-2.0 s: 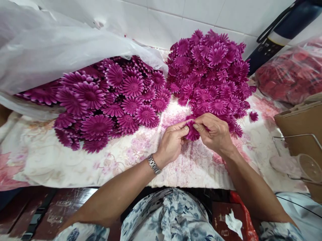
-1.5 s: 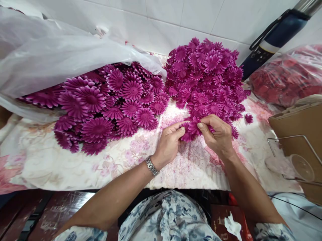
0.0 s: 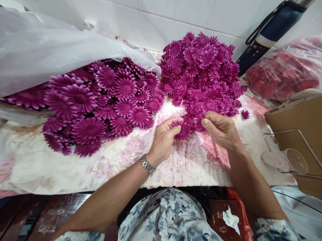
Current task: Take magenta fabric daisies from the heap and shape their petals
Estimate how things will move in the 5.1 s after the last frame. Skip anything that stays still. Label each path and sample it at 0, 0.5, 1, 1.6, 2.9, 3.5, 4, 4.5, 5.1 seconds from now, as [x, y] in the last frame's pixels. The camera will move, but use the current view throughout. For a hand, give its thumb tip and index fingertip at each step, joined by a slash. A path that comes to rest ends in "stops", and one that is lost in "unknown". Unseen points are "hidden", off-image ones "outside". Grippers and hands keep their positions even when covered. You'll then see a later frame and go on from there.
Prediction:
magenta fabric daisy stack: [183, 129] [183, 129] [184, 128] [189, 129] [190, 159] [185, 154] [185, 161] [181, 162] [178, 158]
left hand: [184, 127]/[185, 120] [186, 130]/[189, 122] [185, 129]/[187, 119] [191, 131]/[190, 128] [195, 156]/[194, 157] [182, 146]/[188, 146] [190, 155]/[191, 155] [184, 152]/[189, 150] [183, 158]/[184, 148]
right hand: [205, 118]/[210, 128] [184, 131]/[188, 130] [189, 129]/[188, 124] [189, 130]/[191, 133] [201, 148]/[200, 151] [215, 118]/[216, 114] [189, 154]/[185, 157] [182, 156]/[184, 158] [201, 135]/[200, 139]

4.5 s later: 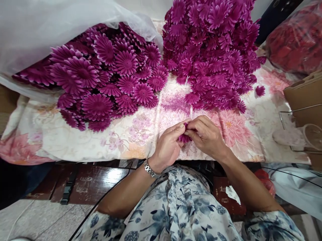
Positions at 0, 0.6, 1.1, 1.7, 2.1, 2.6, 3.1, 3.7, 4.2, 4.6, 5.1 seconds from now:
magenta fabric daisy stack: [185, 135] [181, 132] [181, 136] [181, 128] [187, 128] [188, 131] [190, 133] [191, 129] [188, 129] [190, 130] [187, 128]
left hand: [187, 125]/[192, 124] [186, 131]/[188, 123] [182, 128]/[186, 126] [180, 125]/[181, 120] [190, 130]/[188, 125] [191, 128]/[186, 129] [195, 131]/[190, 132] [195, 120]/[193, 128] [196, 130]/[196, 123] [192, 128]/[192, 119] [192, 127]/[191, 118]
right hand: [186, 130]/[187, 133] [205, 109]/[204, 113] [180, 131]/[182, 131] [184, 128]/[185, 124] [187, 129]/[191, 131] [189, 132]/[192, 132] [192, 128]/[196, 134] [192, 124]/[197, 129] [191, 127]/[189, 129] [218, 92]/[216, 93] [187, 127]/[191, 131]

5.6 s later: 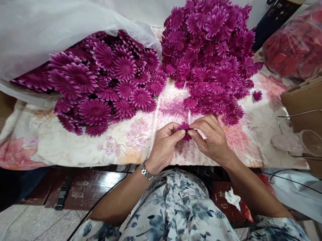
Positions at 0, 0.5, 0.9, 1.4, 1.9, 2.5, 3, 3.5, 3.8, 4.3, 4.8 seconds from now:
magenta fabric daisy stack: [185, 131] [189, 131] [187, 135] [190, 138] [189, 133] [183, 133] [188, 132] [185, 132] [186, 130] [185, 133] [188, 134]
left hand: [189, 131]/[184, 131] [196, 135]/[191, 135] [191, 132]/[188, 136] [194, 130]/[189, 140] [195, 134]/[192, 135] [187, 129]/[184, 137] [193, 134]/[191, 142] [188, 131]/[186, 140] [190, 132]/[187, 141] [187, 132]/[183, 142] [189, 136]/[189, 145]
right hand: [190, 131]/[190, 129] [193, 133]/[195, 137] [200, 132]/[196, 135] [204, 133]/[201, 134] [197, 131]/[196, 132] [214, 116]/[215, 115] [190, 131]/[192, 133] [213, 117]/[212, 119] [193, 129]/[195, 130] [211, 118]/[212, 117] [190, 134]/[194, 134]

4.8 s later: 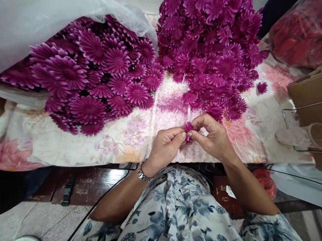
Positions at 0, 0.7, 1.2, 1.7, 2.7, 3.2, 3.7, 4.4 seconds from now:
magenta fabric daisy stack: [188, 131] [186, 132] [184, 133] [184, 133] [186, 133] [182, 132] [181, 133] [180, 131]
left hand: [189, 133]/[188, 142] [190, 129]/[190, 138] [186, 130]/[185, 138] [183, 128]/[186, 140] [186, 132]/[187, 138] [183, 133]/[181, 135] [178, 134]/[178, 136] [179, 132]/[177, 133]
right hand: [190, 131]/[194, 130] [191, 128]/[193, 127] [189, 130]/[187, 132] [184, 134]/[191, 133] [185, 132]/[188, 135] [188, 132]/[185, 135] [190, 131]/[188, 135] [210, 122]/[205, 128]

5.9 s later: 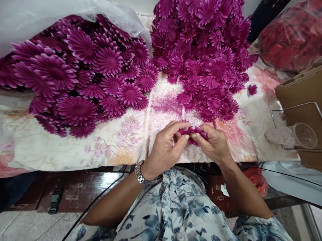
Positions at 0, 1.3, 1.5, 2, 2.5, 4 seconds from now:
magenta fabric daisy: [200, 134] [194, 132] [196, 132] [198, 141] [188, 100] [180, 107]
left hand: [187, 136]/[191, 127] [184, 136]/[186, 134] [182, 134]/[184, 129] [192, 143]/[192, 150] [188, 114]/[189, 104] [181, 138]/[186, 134]
right hand: [192, 133]/[197, 139] [188, 135]/[190, 136] [189, 135]/[195, 140] [192, 144]/[198, 146] [233, 103]/[237, 94] [185, 141]/[194, 144]

